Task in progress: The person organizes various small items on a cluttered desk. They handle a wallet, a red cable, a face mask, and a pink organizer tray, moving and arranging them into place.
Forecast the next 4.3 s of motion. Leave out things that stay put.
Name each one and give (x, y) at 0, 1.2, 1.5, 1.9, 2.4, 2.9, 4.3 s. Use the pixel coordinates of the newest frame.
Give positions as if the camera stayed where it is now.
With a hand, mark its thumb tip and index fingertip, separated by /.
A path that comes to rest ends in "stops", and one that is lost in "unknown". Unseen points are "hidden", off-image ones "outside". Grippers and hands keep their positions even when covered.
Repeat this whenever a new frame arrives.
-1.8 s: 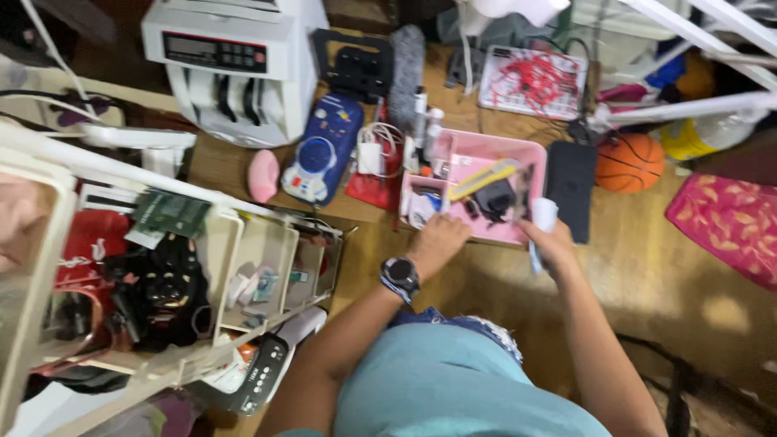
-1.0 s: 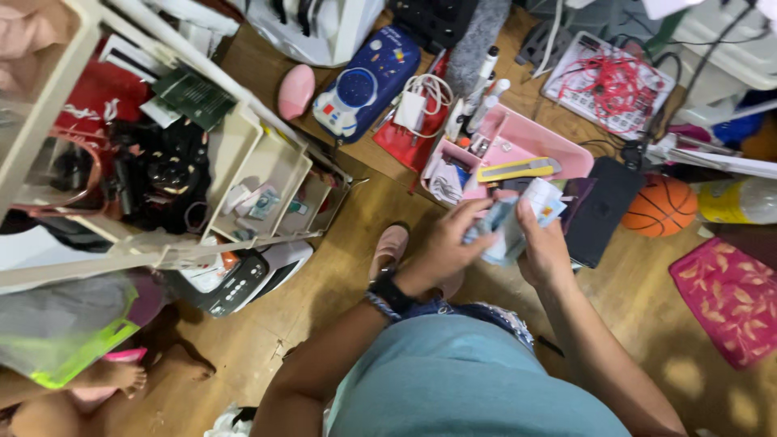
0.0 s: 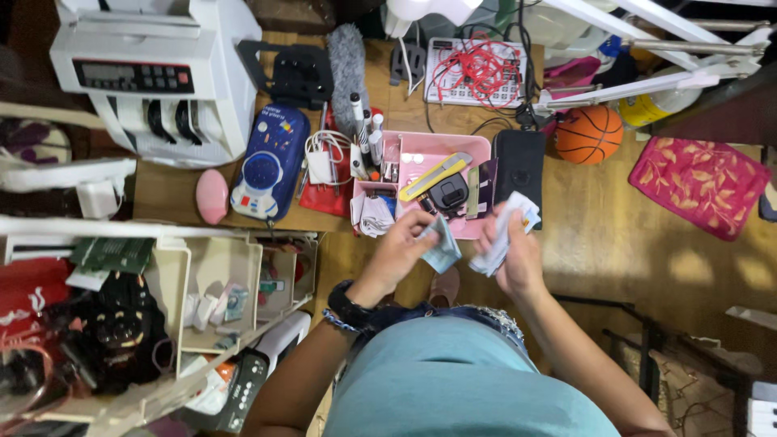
folded white papers: (505, 233) (466, 92) (462, 101) (458, 113) stops
light blue packet: (441, 244) (450, 123) (514, 136) (711, 362) outside hidden hidden
yellow utility knife: (435, 177) (435, 177) (435, 177) (435, 177) (435, 177) (463, 164) (376, 182)
left hand: (438, 236)/(440, 227) (440, 112)/(444, 107) (508, 127)/(514, 116) (700, 361)/(724, 329) (598, 348)/(615, 332) (467, 196)/(474, 186) (388, 189)/(393, 174)
right hand: (522, 209)/(496, 210) (506, 229)/(519, 200) (566, 286)/(581, 251) (725, 388)/(738, 379) outside (621, 255)/(604, 237) (421, 215)/(424, 199)

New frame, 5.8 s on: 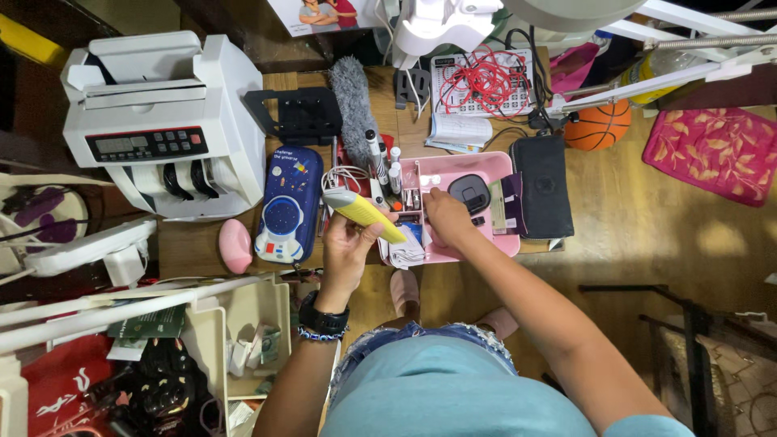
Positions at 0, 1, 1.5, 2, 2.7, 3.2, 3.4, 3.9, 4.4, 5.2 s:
yellow utility knife: (363, 214) (431, 184) (450, 153) (389, 163) (386, 174) (376, 183) (353, 142) (366, 157) (380, 177) (376, 186)
white and black square device: (469, 193) (471, 187) (513, 183) (530, 186) (502, 211) (486, 211) (484, 210) (481, 214) (479, 213) (467, 224)
left hand: (379, 224)/(372, 205) (434, 196)/(427, 178) (458, 165)/(451, 146) (395, 171)/(386, 146) (393, 185)/(386, 173) (382, 184)/(369, 181) (350, 154)/(338, 141) (368, 158)/(364, 147) (377, 182)/(375, 173) (404, 272)/(419, 253)
right hand: (431, 221)/(429, 206) (475, 197)/(477, 194) (533, 189)/(519, 179) (580, 194)/(526, 180) (534, 216)/(503, 218) (508, 218)/(492, 223) (507, 219)/(490, 225) (503, 220)/(486, 228) (501, 216)/(488, 227) (482, 229)/(474, 228)

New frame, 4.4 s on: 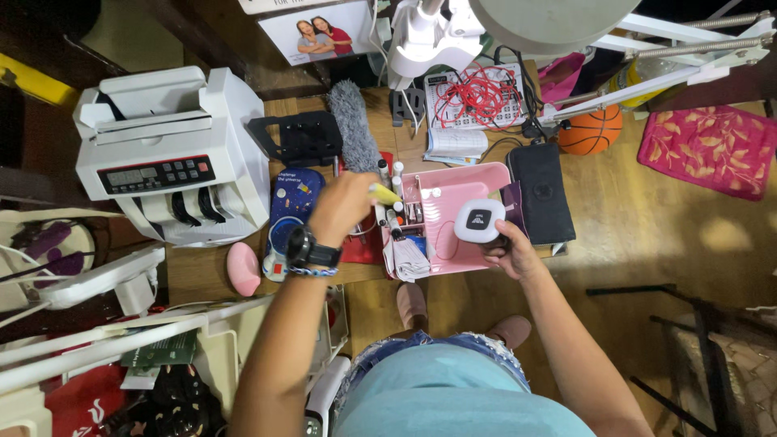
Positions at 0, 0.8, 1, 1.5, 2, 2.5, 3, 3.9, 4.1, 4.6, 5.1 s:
white and black square device: (480, 221) (468, 233) (469, 238) (461, 249) (468, 251) (471, 251) (469, 246) (467, 246) (450, 247) (455, 244) (427, 250)
white paper receipt: (410, 257) (403, 253) (404, 254) (405, 257) (412, 254) (410, 242) (417, 242) (415, 241) (416, 241) (419, 248) (417, 260)
left hand: (378, 198)/(376, 189) (411, 284)/(425, 264) (407, 261)/(421, 247) (393, 257)/(396, 250) (422, 266)/(403, 246) (426, 263)/(436, 243) (423, 262)/(425, 260) (420, 257)/(405, 244) (424, 259)/(410, 248) (413, 249)/(412, 246) (414, 260)/(414, 245)
right hand: (501, 223)/(490, 234) (483, 237)/(476, 236) (481, 242)/(475, 242) (469, 250)/(461, 246) (473, 253)/(465, 249) (476, 253)/(470, 252) (478, 247)/(470, 246) (474, 247)/(467, 245) (459, 249)/(451, 245) (464, 242)/(460, 246) (425, 259)/(446, 243)

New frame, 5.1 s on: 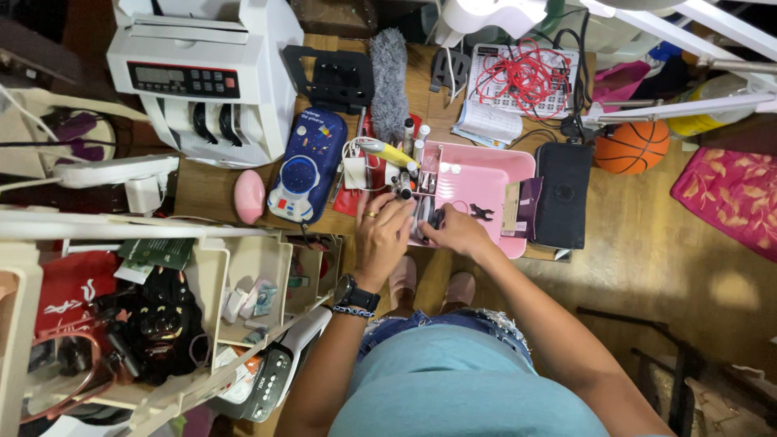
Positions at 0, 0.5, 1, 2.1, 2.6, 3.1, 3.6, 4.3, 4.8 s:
white paper receipt: (413, 223) (427, 223) (439, 223) (481, 230) (526, 255) (575, 306) (569, 368) outside outside
left hand: (409, 219)/(413, 203) (411, 231)/(408, 223) (442, 249)/(444, 242) (416, 227)/(384, 200) (483, 248)/(481, 243) (526, 288)/(527, 283) (512, 340)/(516, 338) (651, 429)/(643, 426) outside
right hand: (422, 226)/(447, 217) (426, 224)/(448, 223) (464, 207)/(462, 230) (522, 223)/(512, 226) (576, 246)/(569, 258) (634, 308)/(610, 298) (640, 379)/(617, 383) outside outside

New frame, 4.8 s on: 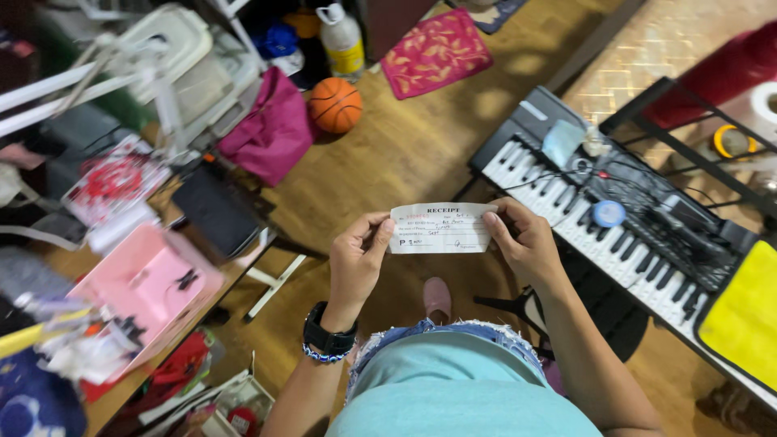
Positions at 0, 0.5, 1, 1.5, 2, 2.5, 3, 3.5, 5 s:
white paper receipt: (442, 228) (523, 186) (557, 158) (567, 130) (567, 130) (567, 130) (567, 130) hidden hidden
silver coin: hidden hidden hidden hidden hidden (485, 194) (368, 246) hidden hidden
left hand: (390, 223)/(395, 219) (474, 186)/(465, 164) (466, 189)/(457, 167) (469, 193)/(462, 171) (465, 198)/(461, 177) (427, 220)/(424, 200) (324, 289)/(322, 270) (181, 416)/(176, 395) outside
right hand: (486, 215)/(482, 218) (561, 184)/(556, 187) (589, 162)/(585, 167) (601, 155)/(609, 148) (556, 191)/(536, 194) (502, 167)/(454, 169) (371, 255)/(356, 237) (232, 311)/(238, 329) outside

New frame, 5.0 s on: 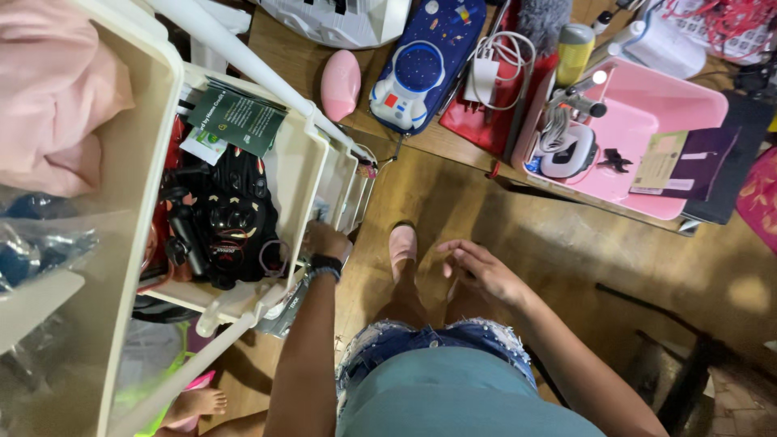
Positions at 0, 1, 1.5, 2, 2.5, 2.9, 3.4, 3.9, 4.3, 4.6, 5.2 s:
white and black square device: (568, 152) (568, 152) (568, 152) (568, 152) (568, 152) (568, 152) (568, 152) (564, 148) (547, 150) (552, 155) hidden
small teal patterned packet: hidden (467, 250) (481, 239) (518, 262) (547, 278) (552, 220) (593, 171) (575, 119) (545, 111) hidden hidden
left hand: (338, 231)/(327, 223) (319, 244)/(312, 250) (476, 257)/(474, 235) (553, 278)/(566, 229) (621, 302)/(671, 265) (602, 228)/(605, 211) (583, 188)/(594, 162) (571, 177)/(578, 166) (542, 165)/(537, 123) (564, 189)/(558, 142) (468, 182)/(473, 163)
right hand: (459, 255)/(442, 253) (462, 237)/(452, 253) (484, 237)/(465, 234) (548, 290)/(520, 267) (581, 313)/(559, 312) (598, 246)/(597, 227) (672, 197)/(670, 181) (663, 142)/(645, 130) (630, 141)/(609, 118) (585, 133)/(562, 118) (571, 147)/(551, 107)

